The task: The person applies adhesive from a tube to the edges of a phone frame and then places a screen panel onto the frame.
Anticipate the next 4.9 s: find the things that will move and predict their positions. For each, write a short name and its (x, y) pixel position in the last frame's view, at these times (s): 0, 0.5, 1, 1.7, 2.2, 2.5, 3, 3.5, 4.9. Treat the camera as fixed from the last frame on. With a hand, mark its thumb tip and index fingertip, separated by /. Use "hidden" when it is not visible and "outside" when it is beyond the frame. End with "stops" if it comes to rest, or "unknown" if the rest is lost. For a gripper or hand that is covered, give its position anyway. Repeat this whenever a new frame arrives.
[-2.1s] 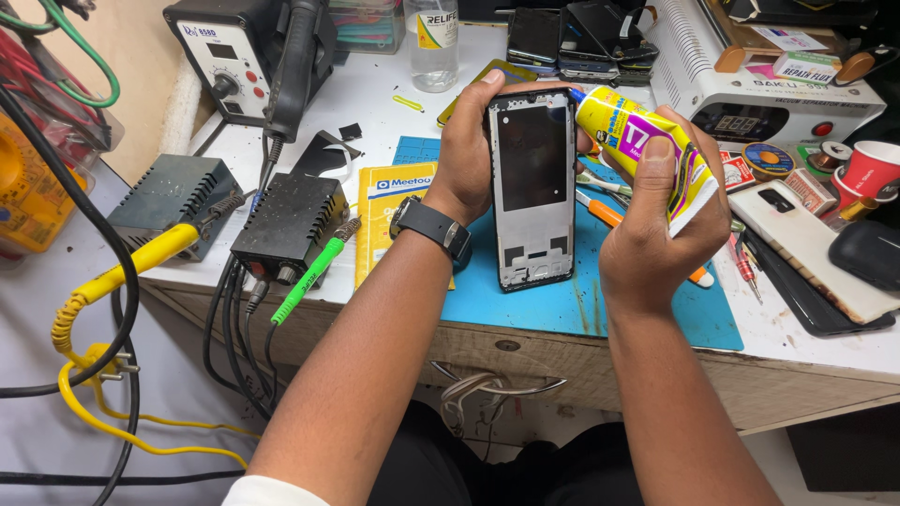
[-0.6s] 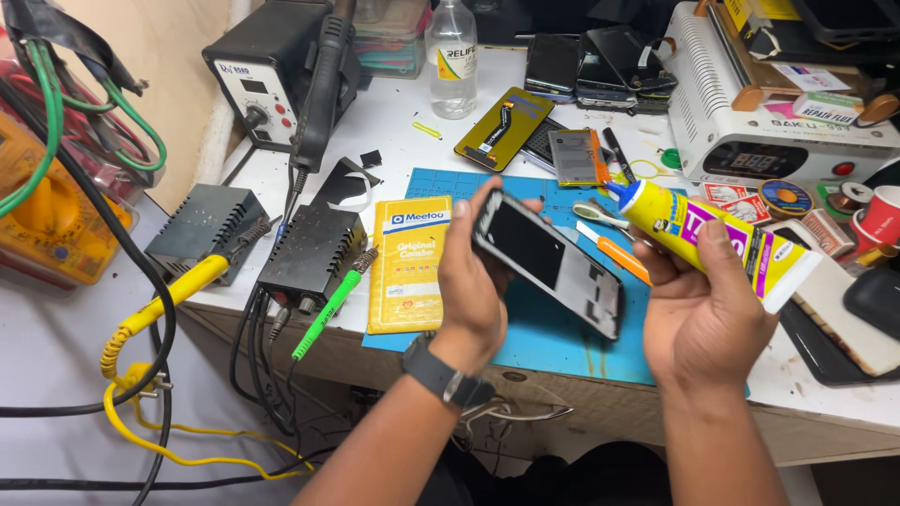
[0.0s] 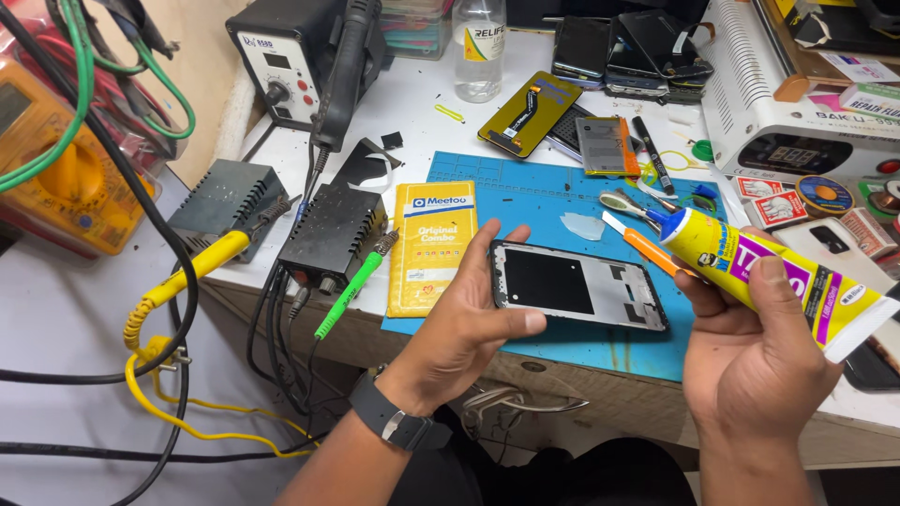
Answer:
yellow T7000 adhesive tube: (766, 278) (687, 298) (623, 272) (615, 268) (618, 266) (617, 268) stops
left hand: (535, 319)/(501, 223) (539, 341)/(526, 230) (537, 340)/(524, 231) (537, 340)/(526, 232) (540, 340)/(526, 233) (540, 340)/(526, 232) (540, 339)/(526, 232) (540, 338)/(527, 233) (551, 339)/(521, 235)
right hand: (776, 264)/(753, 240) (683, 287)/(698, 260) (617, 268)/(634, 253) (607, 260)/(621, 249) (611, 258)/(625, 247) (611, 262)/(627, 249) (614, 262)/(634, 240) (614, 261)/(633, 242) (611, 265)/(625, 254)

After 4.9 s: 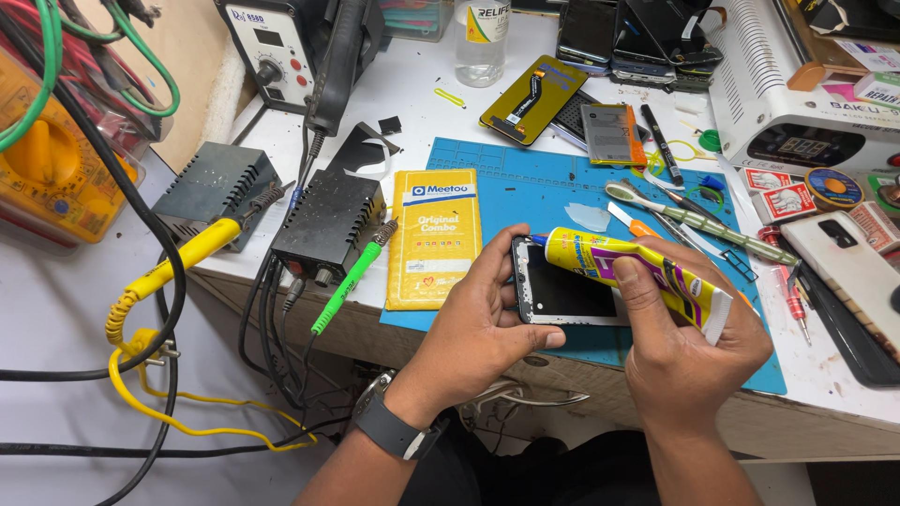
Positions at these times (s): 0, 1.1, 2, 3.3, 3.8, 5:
yellow T7000 adhesive tube: (633, 270) (661, 276) (577, 188) (587, 225) stops
black phone back cover: hidden hidden outside (637, 78) (639, 110) (639, 110)
right hand: (626, 259)/(641, 247) (655, 266)/(669, 260) (597, 176)/(588, 160) (631, 145)/(664, 136) (898, 18)/(884, 26) outside/(899, 30)

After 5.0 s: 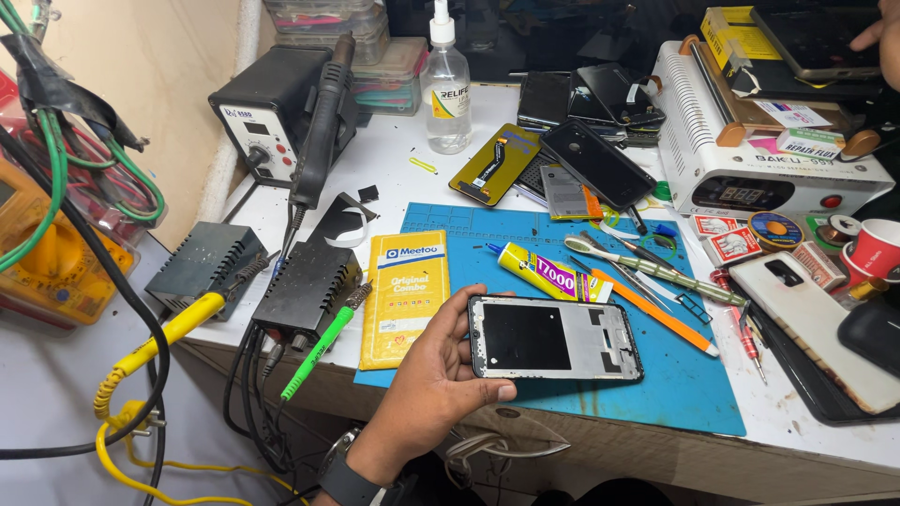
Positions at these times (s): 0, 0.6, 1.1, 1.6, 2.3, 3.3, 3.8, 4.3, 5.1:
yellow T7000 adhesive tube: (551, 274) (551, 274) (551, 274) (544, 280) (657, 301) (675, 361) (620, 369) (585, 345) (567, 344)
right hand: (827, 75)/(827, 79) (833, 70)/(838, 70) (732, 84)/(734, 75) (522, 299)/(527, 248) (653, 306)/(652, 237) (694, 396)/(706, 330) (637, 377)/(640, 353) (604, 354)/(614, 340) (585, 350)/(592, 336)

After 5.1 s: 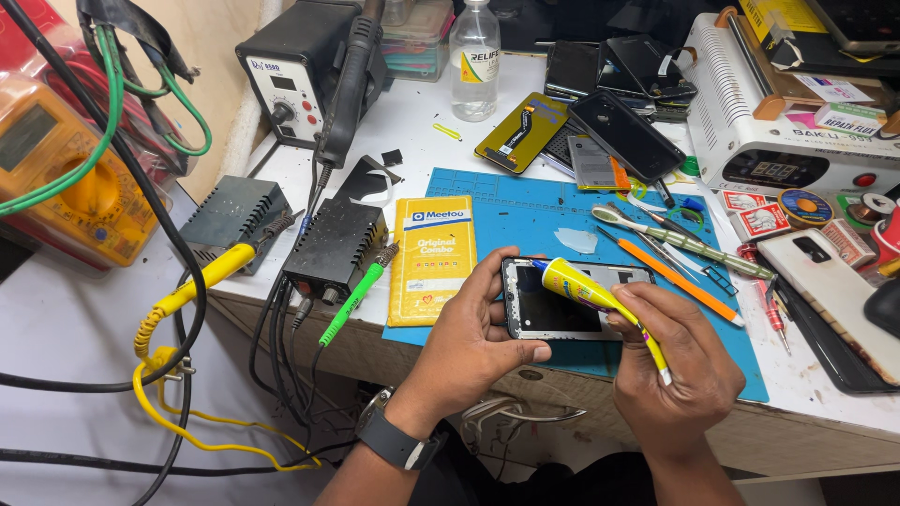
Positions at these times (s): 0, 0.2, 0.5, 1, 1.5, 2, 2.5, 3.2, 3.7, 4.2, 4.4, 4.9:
yellow T7000 adhesive tube: (599, 298) (598, 298) (595, 297) (598, 295) (602, 295) (606, 296) (612, 296) (618, 298) (622, 298) (626, 297) stops
right hand: (617, 303)/(627, 287) (615, 304)/(621, 285) (611, 303)/(620, 285) (616, 302)/(622, 284) (621, 300)/(630, 284) (620, 302)/(631, 286) (624, 303)/(636, 289) (631, 303)/(643, 291) (636, 303)/(647, 290) (639, 303)/(651, 290) stops

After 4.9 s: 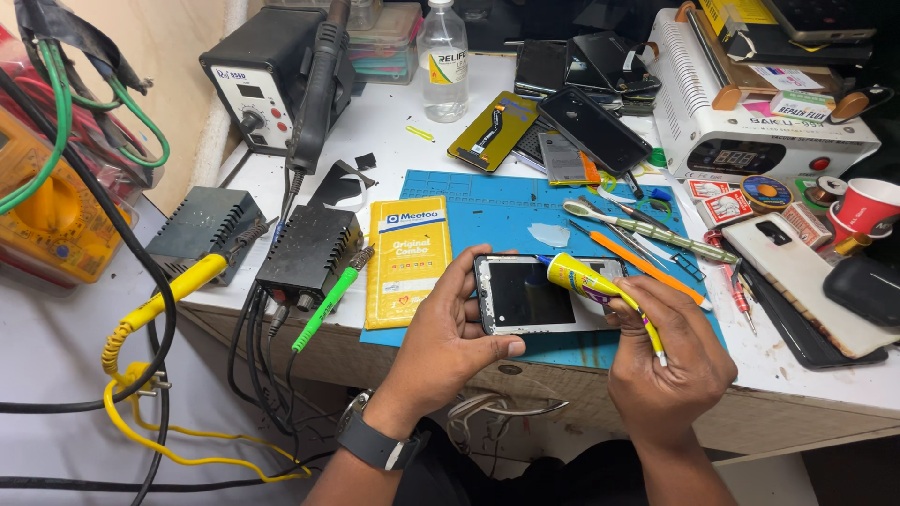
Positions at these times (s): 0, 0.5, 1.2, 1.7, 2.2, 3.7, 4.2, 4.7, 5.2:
yellow T7000 adhesive tube: (600, 288) (604, 287) (609, 287) (613, 288) (618, 287) (631, 291) (635, 291) (639, 290) (642, 289)
right hand: (614, 293)/(626, 281) (620, 294)/(629, 280) (623, 293)/(635, 280) (629, 294)/(638, 280) (635, 292)/(645, 279) (647, 293)/(658, 280) (653, 291)/(662, 280) stops

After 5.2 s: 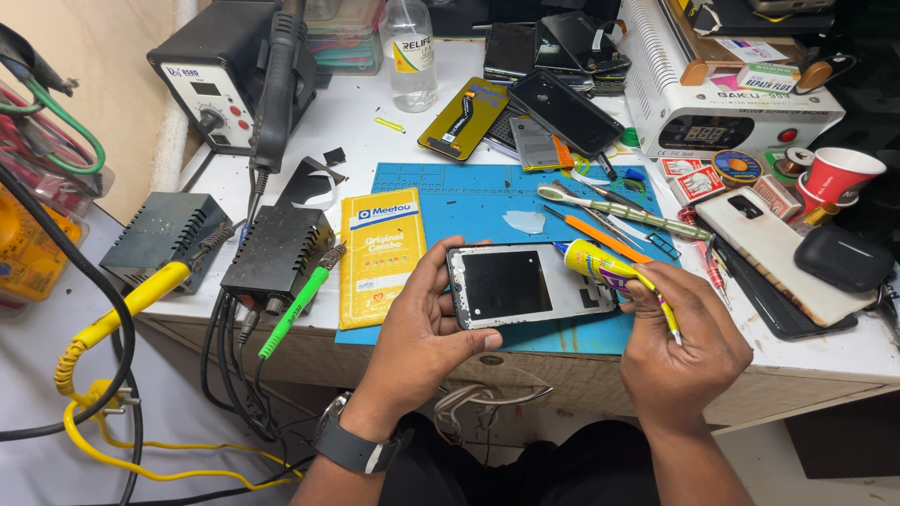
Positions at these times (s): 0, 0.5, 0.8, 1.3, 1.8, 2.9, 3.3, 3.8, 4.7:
yellow T7000 adhesive tube: (617, 273) (619, 273) (621, 274) (625, 272) (628, 273) (634, 271) (636, 271) (640, 270) (647, 270)
right hand: (634, 275)/(642, 263) (637, 274)/(645, 263) (639, 275)/(647, 264) (643, 274)/(652, 263) (647, 274)/(656, 263) (650, 273)/(663, 261) (653, 273)/(666, 262) (654, 272)/(669, 261) (665, 269)/(675, 259)

